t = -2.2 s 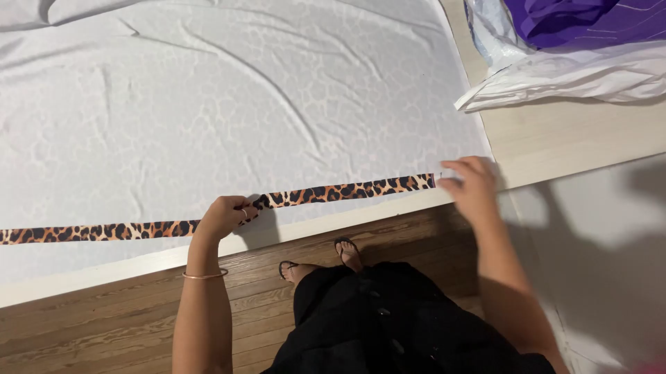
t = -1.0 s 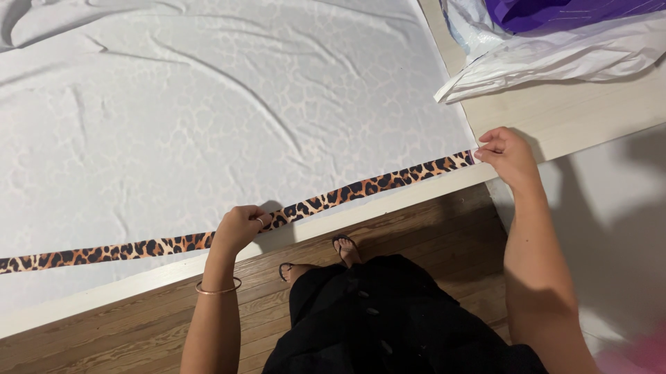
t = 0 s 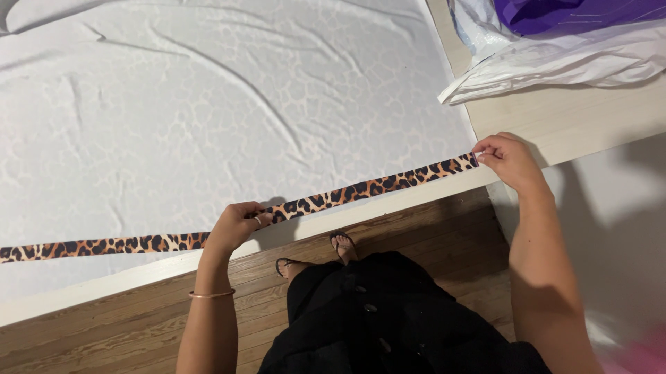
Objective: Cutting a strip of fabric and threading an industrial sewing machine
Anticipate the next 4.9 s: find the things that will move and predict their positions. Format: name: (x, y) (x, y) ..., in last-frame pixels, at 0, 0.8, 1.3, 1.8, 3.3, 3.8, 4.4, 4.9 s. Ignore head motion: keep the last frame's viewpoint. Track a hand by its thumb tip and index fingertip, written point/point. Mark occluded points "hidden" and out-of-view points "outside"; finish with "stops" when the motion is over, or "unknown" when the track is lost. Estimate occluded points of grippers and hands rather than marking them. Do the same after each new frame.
leopard-print fabric strip: (274, 214) (273, 213) (276, 219) (267, 226) (208, 245) (210, 242) (205, 244) (177, 251)
left hand: (273, 218)/(271, 221) (267, 218)/(264, 218) (268, 226)/(267, 220) (261, 230)/(259, 226) (264, 226)/(258, 226) (202, 246)/(201, 246) (200, 248)/(199, 246) (168, 260)/(170, 255)
right hand: (481, 159)/(477, 150) (472, 167)/(460, 172) (459, 169)/(454, 171) (399, 190)/(391, 190) (282, 223)/(276, 233) (277, 227)/(269, 231) (269, 229)/(261, 234) (210, 247)/(204, 249)

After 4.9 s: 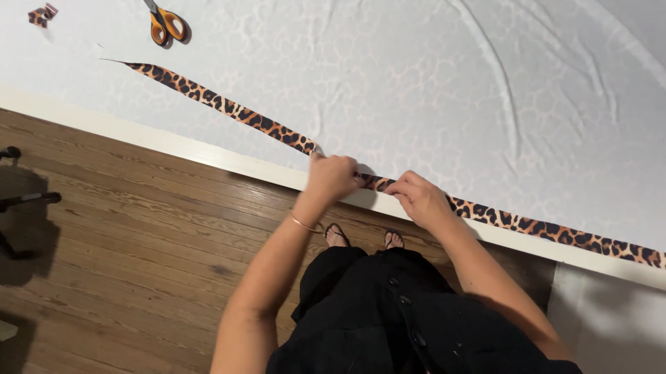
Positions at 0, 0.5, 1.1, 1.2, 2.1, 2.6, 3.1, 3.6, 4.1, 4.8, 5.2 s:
leopard-print fabric strip: (366, 181) (333, 171) (329, 169) (322, 166) (289, 158) (278, 156) (249, 149) (238, 145) (223, 141) (165, 124) (169, 125)
left hand: (360, 184)/(355, 180) (318, 165)/(314, 162) (318, 167)/(315, 163) (318, 167)/(316, 163) (254, 148)/(257, 149) (257, 152)/(259, 149) (226, 145)/(227, 142) (168, 128)/(174, 126) (172, 126)/(175, 125) (142, 122)/(145, 114) (116, 105)/(118, 103)
right hand: (396, 194)/(389, 193) (397, 194)/(389, 194) (347, 173)/(341, 171) (327, 172)/(323, 170) (326, 177)/(325, 175) (310, 171)/(308, 167) (265, 159)/(261, 155) (265, 160)/(263, 156) (257, 157)/(254, 153) (177, 130)/(170, 133) (188, 134)/(176, 133)

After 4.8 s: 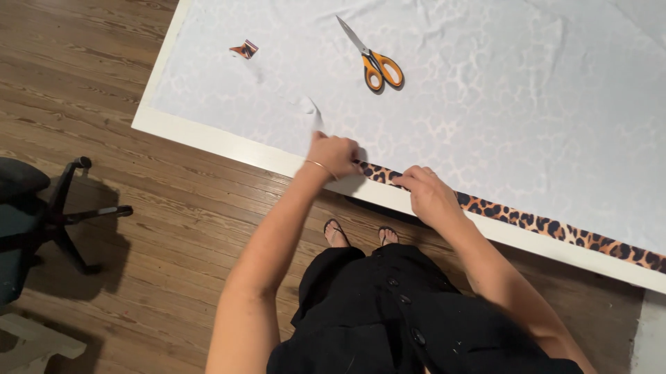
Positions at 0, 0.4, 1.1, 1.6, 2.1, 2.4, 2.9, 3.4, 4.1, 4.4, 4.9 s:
leopard-print fabric strip: (390, 177) (386, 175) (413, 185) (393, 178) (392, 178) (375, 171) (341, 162) (334, 158) (307, 151) (294, 147) (280, 141)
left hand: (364, 173)/(357, 161) (321, 150)/(318, 147) (319, 153)/(315, 150) (291, 153)/(286, 141) (262, 135)/(261, 130) (262, 135)/(262, 130) (257, 140)/(255, 131) (188, 111)/(187, 108) (192, 114)/(189, 109) (159, 98)/(158, 95) (152, 97)/(151, 99)
right hand: (412, 185)/(397, 187) (412, 188)/(396, 185) (348, 165)/(336, 164) (342, 162)/(330, 166) (339, 163)/(327, 166) (315, 154)/(303, 157) (273, 141)/(263, 144) (267, 144)/(261, 139) (200, 120)/(192, 117) (206, 121)/(196, 117) (198, 120)/(189, 117)

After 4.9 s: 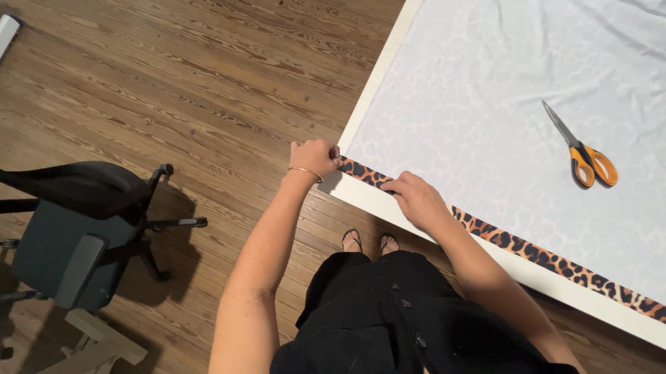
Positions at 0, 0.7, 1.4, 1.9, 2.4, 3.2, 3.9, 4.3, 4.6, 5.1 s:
leopard-print fabric strip: (499, 238) (491, 234) outside stops
orange-handled scissors: (580, 150) (580, 150) (576, 153) outside outside outside outside outside outside outside
left hand: (341, 161)/(336, 161) (380, 201)/(383, 187) (423, 260)/(429, 252) (533, 322)/(538, 315) outside outside outside outside outside outside
right hand: (397, 196)/(386, 191) (397, 194)/(389, 190) (575, 182)/(605, 154) outside outside outside outside outside outside outside

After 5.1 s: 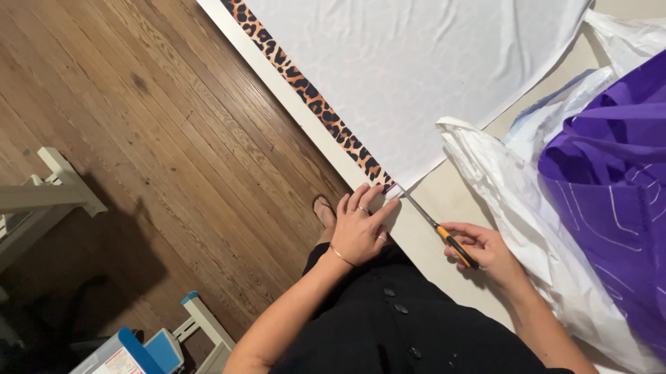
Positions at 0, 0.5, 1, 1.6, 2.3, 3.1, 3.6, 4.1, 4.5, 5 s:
orange-handled scissors: (440, 230) (435, 226) (429, 219) (420, 212) (407, 198) (399, 190) (392, 181) (389, 171) (380, 162) (374, 156)
left hand: (382, 233)/(398, 201) (381, 233)/(396, 202) (381, 233)/(396, 202) (379, 234)/(394, 203) (378, 234)/(392, 206) (373, 225)/(391, 205) (331, 178)/(342, 158) (327, 163)/(341, 141) (327, 164)/(341, 143) (299, 122)/(305, 95)
right hand: (448, 252)/(442, 228) (443, 248)/(438, 224) (436, 241)/(431, 216) (428, 232)/(424, 209) (413, 219)/(410, 195) (406, 210)/(402, 186) (399, 200)/(396, 178) (393, 190)/(390, 168) (384, 181)/(382, 159) (378, 173)/(377, 152)

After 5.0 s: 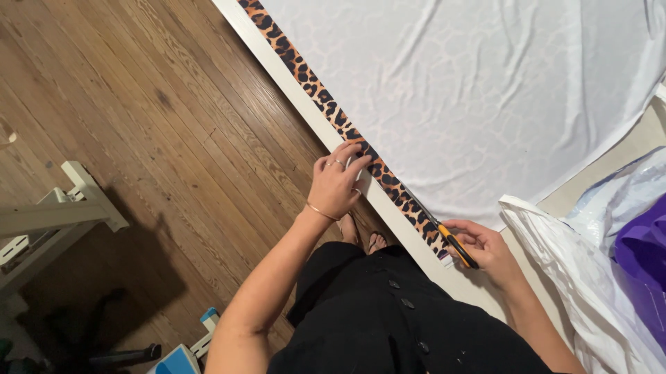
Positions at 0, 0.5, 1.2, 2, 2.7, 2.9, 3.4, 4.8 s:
orange-handled scissors: (442, 230) (442, 228) (439, 223) (433, 219) (423, 205) (418, 203) (415, 198) (410, 182)
left hand: (359, 184)/(368, 159) (361, 178)/(369, 157) (382, 213)/(396, 192) (383, 218)/(398, 199) (384, 218)/(399, 198) (384, 218)/(399, 198) (384, 218)/(399, 200) (353, 173)/(365, 151)
right hand: (449, 250)/(443, 223) (448, 250)/(442, 224) (443, 245)/(438, 219) (440, 239)/(430, 212) (425, 225)/(421, 199) (422, 223)/(419, 200) (420, 219)/(416, 194) (419, 202)/(415, 180)

